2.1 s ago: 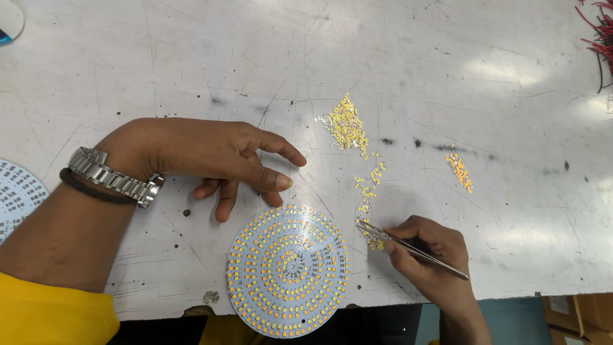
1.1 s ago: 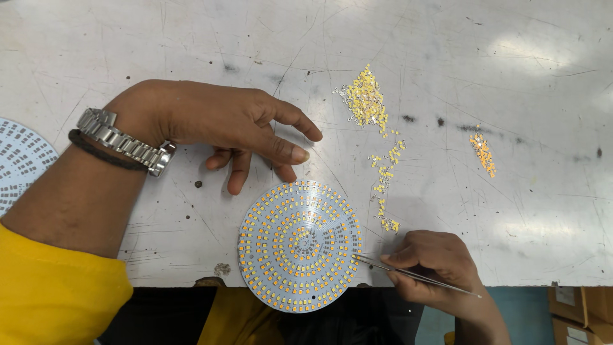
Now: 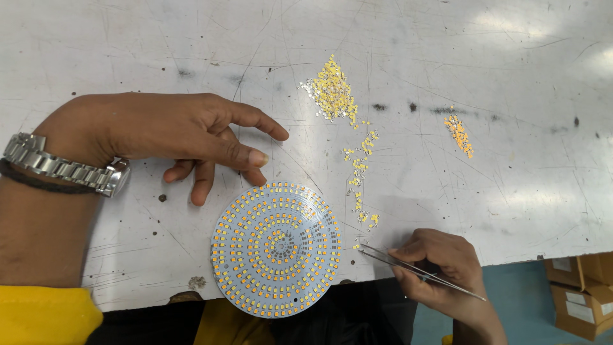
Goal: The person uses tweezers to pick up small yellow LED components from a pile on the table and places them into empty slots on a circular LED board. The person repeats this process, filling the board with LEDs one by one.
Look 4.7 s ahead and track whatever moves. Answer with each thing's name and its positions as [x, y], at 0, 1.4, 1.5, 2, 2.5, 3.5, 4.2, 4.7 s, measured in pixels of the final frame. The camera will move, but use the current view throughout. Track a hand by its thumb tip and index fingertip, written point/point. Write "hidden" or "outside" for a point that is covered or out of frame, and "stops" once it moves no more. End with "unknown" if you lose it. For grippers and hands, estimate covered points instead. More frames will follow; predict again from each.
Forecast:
metal tweezers: [422, 273] [398, 252] [407, 251] [428, 297] [415, 317] [408, 294] [387, 301] [379, 309]
small yellow LED chip: [356, 246] [334, 246] [336, 246] hidden hidden hidden hidden hidden
small yellow LED chip: hidden hidden hidden hidden hidden hidden [342, 252] [325, 264]
left hand: [273, 165]/[284, 137] [266, 164]/[285, 135] [266, 165]/[285, 137] [253, 181]/[284, 140] [167, 186]/[195, 164] [244, 128]/[255, 126] [257, 139]/[269, 129] [256, 144]/[269, 129]
right hand: [393, 268]/[401, 260] [374, 258]/[377, 250] [381, 259]/[385, 250] [415, 286]/[403, 281] [400, 304]/[394, 306] [384, 275]/[389, 267] [362, 280]/[374, 271] [353, 288]/[363, 282]

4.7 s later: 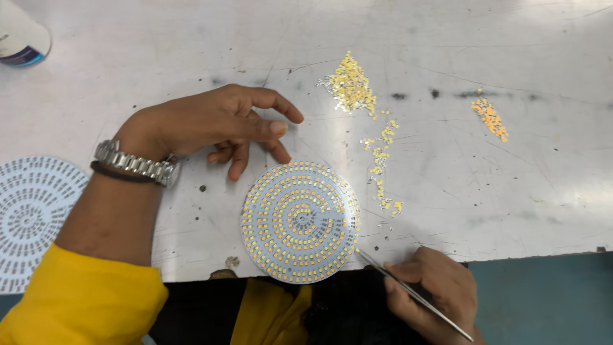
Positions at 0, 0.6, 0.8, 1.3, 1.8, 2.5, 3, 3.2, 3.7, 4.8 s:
metal tweezers: [415, 294] [409, 278] [413, 277] [442, 266] [426, 258] [426, 254] [417, 267] [415, 266] [454, 251] [416, 253]
small yellow LED chip: [356, 249] [348, 245] [350, 239] hidden hidden hidden hidden hidden hidden hidden
small yellow LED chip: hidden hidden hidden [376, 227] [368, 220] [371, 215] [353, 239] [353, 237] hidden hidden
small yellow LED chip: hidden hidden hidden hidden hidden hidden hidden hidden [380, 225] [352, 232]
right hand: [386, 273]/[397, 267] [379, 268]/[385, 258] [387, 264]/[396, 254] [410, 249]/[419, 241] [396, 249]/[405, 235] [398, 241]/[405, 229] [387, 261]/[393, 249] [384, 260]/[388, 246] [420, 244]/[426, 235] [387, 254]/[392, 241]

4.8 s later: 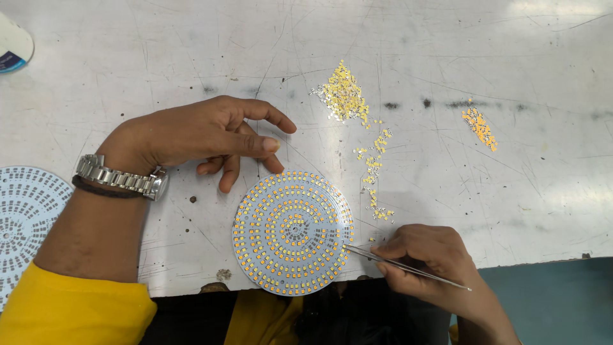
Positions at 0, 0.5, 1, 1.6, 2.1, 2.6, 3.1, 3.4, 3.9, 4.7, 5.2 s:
metal tweezers: [407, 267] [438, 260] [432, 265] [435, 261] [412, 272] [448, 252] [440, 251] [444, 253] [417, 277] [413, 293] [436, 264]
round board with yellow LEDs: [292, 234] [292, 234] [292, 237] [293, 239] [294, 240] [293, 247] stops
small yellow LED chip: [372, 239] [372, 239] [370, 239] [371, 234] [348, 248] hidden hidden hidden hidden hidden hidden
small yellow LED chip: hidden hidden hidden hidden hidden hidden [380, 218] [382, 223] [350, 257] [348, 262] hidden
left hand: [273, 146]/[294, 131] [272, 147]/[293, 130] [270, 150]/[295, 134] [278, 153]/[302, 135] [283, 153]/[300, 136] [284, 164]/[308, 145] [289, 167]/[311, 148] [289, 169]/[311, 148] [293, 170]/[312, 144] stops
right hand: [379, 268]/[384, 255] [407, 258]/[410, 249] [404, 262]/[407, 250] [405, 259]/[410, 248] [382, 271]/[385, 257] [418, 244]/[421, 239] [412, 245]/[417, 236] [413, 249]/[417, 240] [387, 278]/[389, 267] [377, 286]/[386, 274] [411, 249]/[420, 241]

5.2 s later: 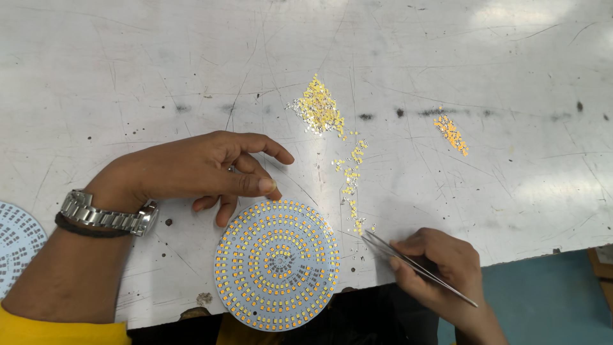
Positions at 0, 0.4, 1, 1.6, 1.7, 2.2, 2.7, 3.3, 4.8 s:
metal tweezers: [420, 269] [420, 269] [418, 275] [400, 291] [400, 290] [465, 292] [442, 265] [419, 222] [412, 267]
round board with yellow LEDs: [277, 265] [277, 264] [278, 264] [279, 263] [279, 263] [279, 263] [281, 268] [258, 234] [262, 242]
small yellow LED chip: [361, 232] [359, 239] [354, 248] [336, 269] [335, 268] hidden hidden hidden hidden
left hand: [274, 188]/[290, 161] [276, 186]/[292, 161] [271, 188]/[293, 159] [273, 188]/[293, 160] [274, 188]/[294, 159] [266, 183]/[290, 156] [243, 182]/[278, 154] [211, 128]/[242, 119] [224, 136]/[244, 130]
right hand: [396, 256]/[404, 248] [390, 263]/[398, 253] [385, 271]/[391, 259] [368, 292]/[373, 279] [369, 291]/[375, 279] [453, 287]/[440, 279] [460, 274]/[458, 279] [441, 232]/[434, 246] [386, 254]/[393, 246]

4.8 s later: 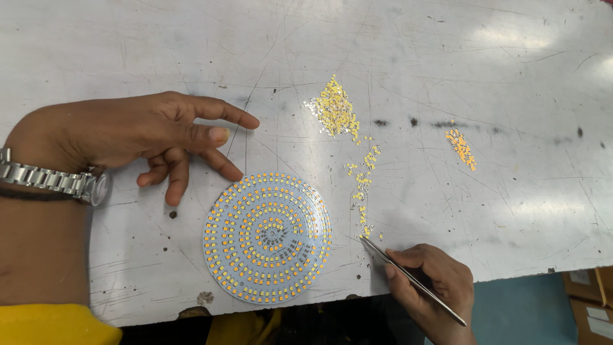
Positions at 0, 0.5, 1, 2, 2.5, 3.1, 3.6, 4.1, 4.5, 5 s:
metal tweezers: [414, 281] [398, 291] [352, 302] [414, 289] [412, 288] [412, 286] [378, 292] [362, 295] [359, 296] [423, 273]
small yellow LED chip: [361, 237] [333, 254] [307, 257] hidden hidden hidden hidden hidden hidden hidden
small yellow LED chip: hidden hidden hidden [367, 237] [364, 237] [362, 237] [320, 250] [307, 253] [302, 255] hidden
left hand: [241, 133]/[255, 127] [241, 134]/[269, 120] [252, 148]/[273, 129] [253, 149]/[274, 136] [255, 150]/[274, 135] [255, 151]/[274, 136] [255, 151]/[275, 133] [255, 151]/[275, 132] [251, 151]/[275, 135] [259, 156]/[276, 136]
right hand: [388, 265]/[395, 258] [368, 278]/[372, 269] [330, 282]/[341, 275] [391, 265]/[399, 260] [386, 267]/[396, 261] [386, 268]/[395, 260] [351, 281]/[357, 269] [332, 280]/[342, 271] [332, 286]/[340, 275] [395, 260]/[403, 255]

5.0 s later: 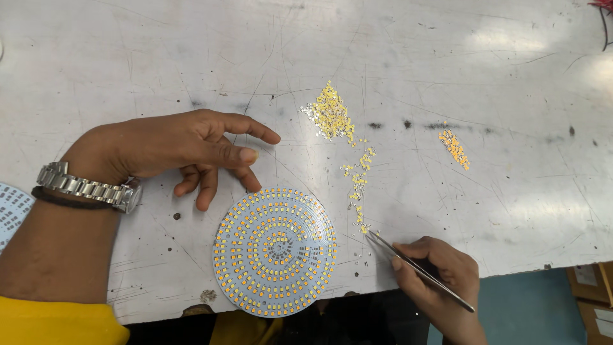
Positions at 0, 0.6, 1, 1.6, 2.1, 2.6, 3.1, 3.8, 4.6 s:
metal tweezers: [421, 270] [414, 279] [407, 286] [378, 292] [418, 274] [417, 273] [388, 282] [394, 290] [430, 267]
small yellow LED chip: [364, 230] [364, 230] [344, 253] [312, 264] hidden hidden hidden hidden hidden
small yellow LED chip: hidden hidden hidden hidden [359, 237] [362, 236] [327, 254] hidden hidden
left hand: [259, 158]/[276, 140] [257, 157]/[278, 141] [260, 157]/[281, 141] [262, 156]/[279, 138] [260, 160]/[279, 143] [260, 160]/[279, 143] [263, 162]/[284, 144] [268, 165]/[284, 145] [272, 174]/[289, 147]
right hand: [394, 258]/[402, 253] [387, 270]/[392, 258] [377, 276]/[382, 266] [347, 286]/[355, 274] [390, 263]/[397, 254] [389, 260]/[394, 251] [359, 276]/[365, 266] [362, 275]/[364, 264] [401, 254]/[405, 249]

